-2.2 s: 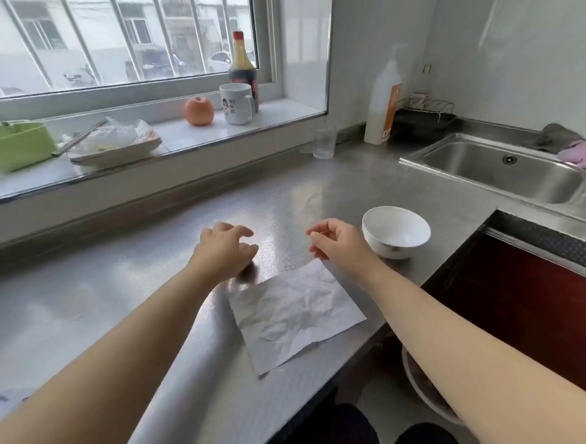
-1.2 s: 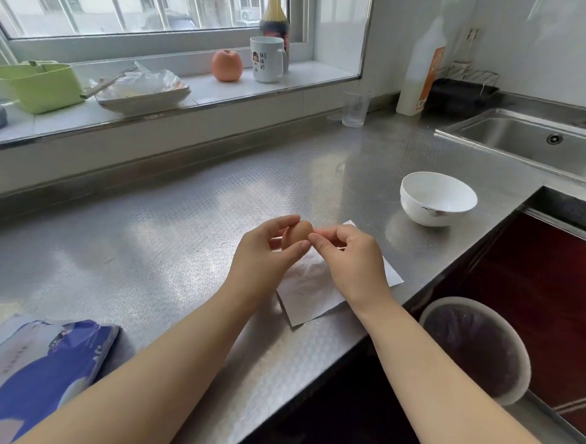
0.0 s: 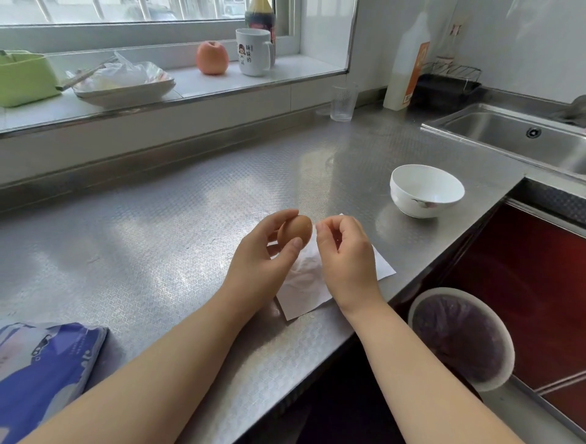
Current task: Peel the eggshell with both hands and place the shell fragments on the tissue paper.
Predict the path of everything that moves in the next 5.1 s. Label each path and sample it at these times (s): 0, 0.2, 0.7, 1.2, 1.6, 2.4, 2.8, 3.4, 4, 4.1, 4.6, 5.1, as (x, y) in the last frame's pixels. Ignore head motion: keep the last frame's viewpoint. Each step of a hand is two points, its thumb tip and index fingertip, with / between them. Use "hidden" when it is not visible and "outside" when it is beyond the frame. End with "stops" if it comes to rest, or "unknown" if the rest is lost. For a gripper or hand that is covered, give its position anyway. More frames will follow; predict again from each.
brown boiled egg: (296, 231) (290, 227) (297, 228) (300, 232) (303, 228) (300, 232) (300, 232) (302, 233) (291, 220) (293, 221) (302, 231) (304, 232)
left hand: (300, 241)/(301, 212) (294, 236)/(295, 207) (301, 240)/(302, 209) (302, 243)/(306, 211) (300, 239)/(308, 208) (306, 245)/(305, 207) (302, 242)/(306, 208) (299, 241)/(306, 213) (291, 231)/(290, 203) (293, 232)/(292, 203) (310, 239)/(308, 211) (308, 240)/(308, 213)
right hand: (318, 224)/(318, 231) (316, 225)/(320, 233) (313, 223)/(311, 226) (322, 224)/(318, 234) (327, 223)/(324, 230) (314, 231)/(312, 218) (314, 229)/(310, 219) (321, 220)/(320, 225) (319, 228)/(318, 227) (326, 228)/(313, 219) (317, 223)/(315, 222) (326, 222)/(326, 224)

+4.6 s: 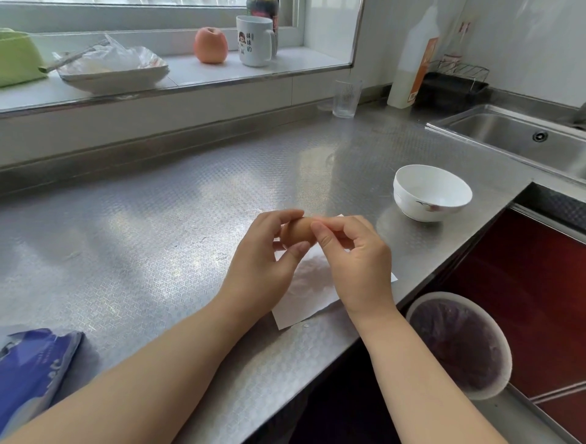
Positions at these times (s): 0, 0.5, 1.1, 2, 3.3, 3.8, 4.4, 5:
brown boiled egg: (299, 233) (300, 234) (291, 220) (298, 229) (284, 218) (296, 227) (302, 226) (283, 213)
left hand: (307, 241)/(305, 212) (304, 243)/(306, 213) (290, 232)/(289, 201) (307, 233)/(301, 208) (268, 209)/(279, 199) (287, 217)/(298, 206) (302, 230)/(301, 211) (280, 215)/(278, 195)
right hand: (315, 225)/(313, 224) (325, 224)/(325, 226) (318, 230)/(314, 226) (315, 227)/(316, 222) (309, 231)/(310, 226) (306, 227)/(305, 206) (326, 217)/(331, 219) (316, 231)/(317, 228)

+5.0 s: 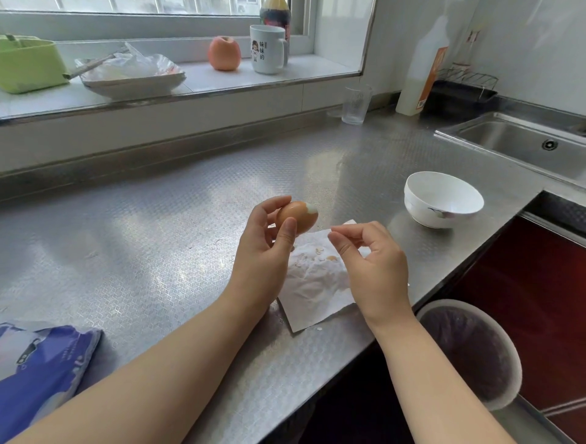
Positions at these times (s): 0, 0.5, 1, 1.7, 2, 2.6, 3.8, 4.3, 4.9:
brown boiled egg: (298, 217) (292, 214) (313, 229) (320, 237) (298, 220) (309, 232) (304, 226) (308, 232) (292, 218)
left hand: (294, 219)/(293, 199) (288, 215)/(287, 196) (327, 239)/(315, 211) (324, 248)/(322, 217) (299, 223)/(293, 202) (311, 234)/(311, 213) (316, 239)/(299, 211) (324, 246)/(310, 216) (298, 220)/(287, 202)
right hand: (330, 235)/(330, 232) (321, 238)/(320, 230) (329, 231)/(331, 218) (343, 223)/(348, 225) (333, 230)/(328, 233) (327, 235)/(329, 225) (329, 230)/(332, 217) (325, 235)/(329, 237) (326, 237)/(331, 239)

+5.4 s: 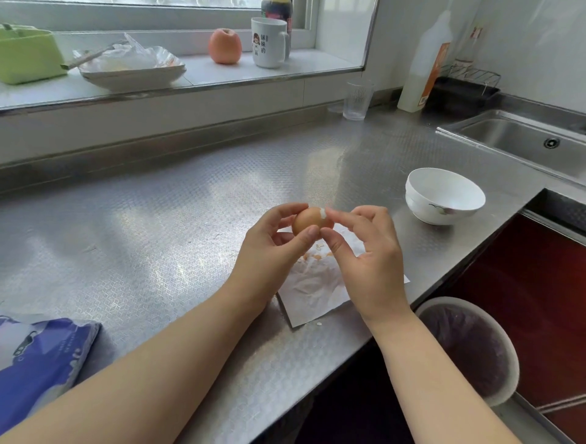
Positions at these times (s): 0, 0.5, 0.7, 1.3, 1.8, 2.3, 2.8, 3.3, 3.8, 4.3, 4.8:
brown boiled egg: (312, 223) (307, 228) (307, 226) (300, 215) (312, 222) (311, 223) (309, 221) (295, 212) (313, 225) (318, 227) (319, 227)
left hand: (318, 231)/(309, 208) (317, 239)/(312, 209) (317, 237)/(313, 209) (299, 219)/(297, 200) (315, 220)/(314, 208) (317, 229)/(312, 207) (311, 221)/(307, 204) (286, 207)/(289, 195) (317, 232)/(316, 205) (318, 235)/(320, 208) (309, 227)/(321, 207)
right hand: (326, 226)/(326, 206) (320, 234)/(326, 229) (321, 234)/(326, 235) (334, 222)/(323, 225) (324, 230)/(329, 211) (321, 231)/(329, 230) (330, 226)/(335, 228) (330, 227)/(324, 224) (327, 229)/(330, 218) (340, 218)/(337, 218) (341, 218)/(335, 220)

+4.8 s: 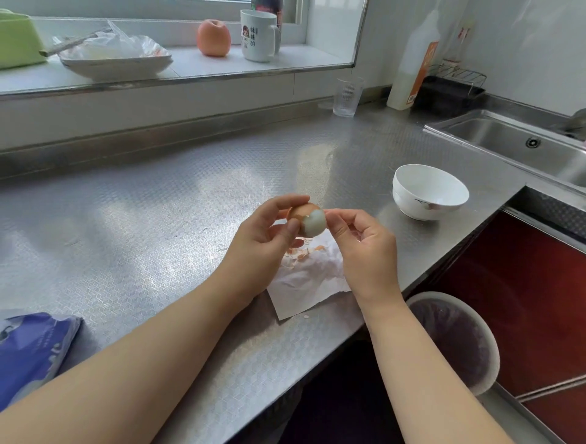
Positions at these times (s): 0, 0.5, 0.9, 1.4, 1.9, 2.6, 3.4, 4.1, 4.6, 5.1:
brown boiled egg: (307, 221) (305, 225) (290, 207) (287, 198) (309, 214) (310, 217) (305, 212) (309, 211) (290, 201) (306, 213)
left hand: (297, 221)/(309, 200) (296, 222)/(309, 203) (276, 202)/(286, 188) (288, 210)/(284, 183) (313, 227)/(308, 205) (313, 230)/(310, 208) (306, 221)/(306, 206) (303, 218)/(310, 208) (277, 203)/(297, 207) (283, 197)/(308, 217)
right hand: (328, 212)/(323, 214) (327, 216)/(323, 220) (317, 218)/(324, 222) (317, 223)/(307, 226) (324, 215)/(325, 205) (326, 213)/(333, 216) (326, 210)/(320, 205) (337, 207)/(334, 216) (320, 218)/(325, 222) (321, 219)/(322, 199)

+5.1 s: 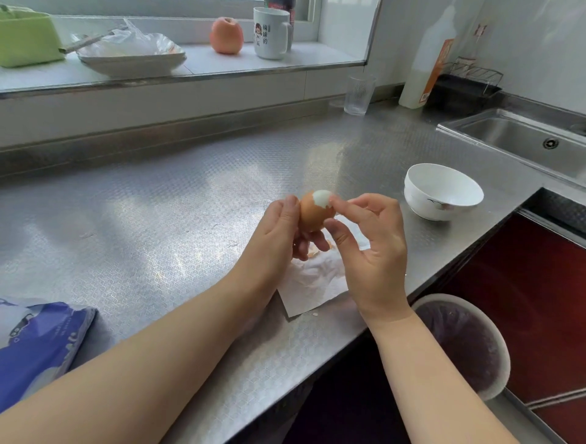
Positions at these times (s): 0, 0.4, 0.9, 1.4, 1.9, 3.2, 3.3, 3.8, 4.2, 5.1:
brown boiled egg: (317, 211) (317, 211) (320, 214) (299, 205) (317, 216) (287, 194) (288, 193) (292, 195) (318, 209) (325, 214)
left hand: (294, 194)/(318, 215) (319, 212)/(319, 206) (318, 212)/(315, 206) (281, 192)/(292, 201) (311, 205)/(316, 206) (266, 191)/(290, 201) (267, 190)/(291, 200) (271, 191)/(295, 202) (302, 205)/(317, 218) (315, 209)/(324, 219)
right hand: (332, 216)/(334, 197) (325, 221)/(330, 216) (334, 215)/(338, 215) (340, 213)/(325, 203) (325, 221)/(331, 201) (326, 219)/(318, 216) (322, 227)/(322, 224) (325, 229)/(321, 220) (324, 214)/(323, 195) (355, 210)/(352, 212)

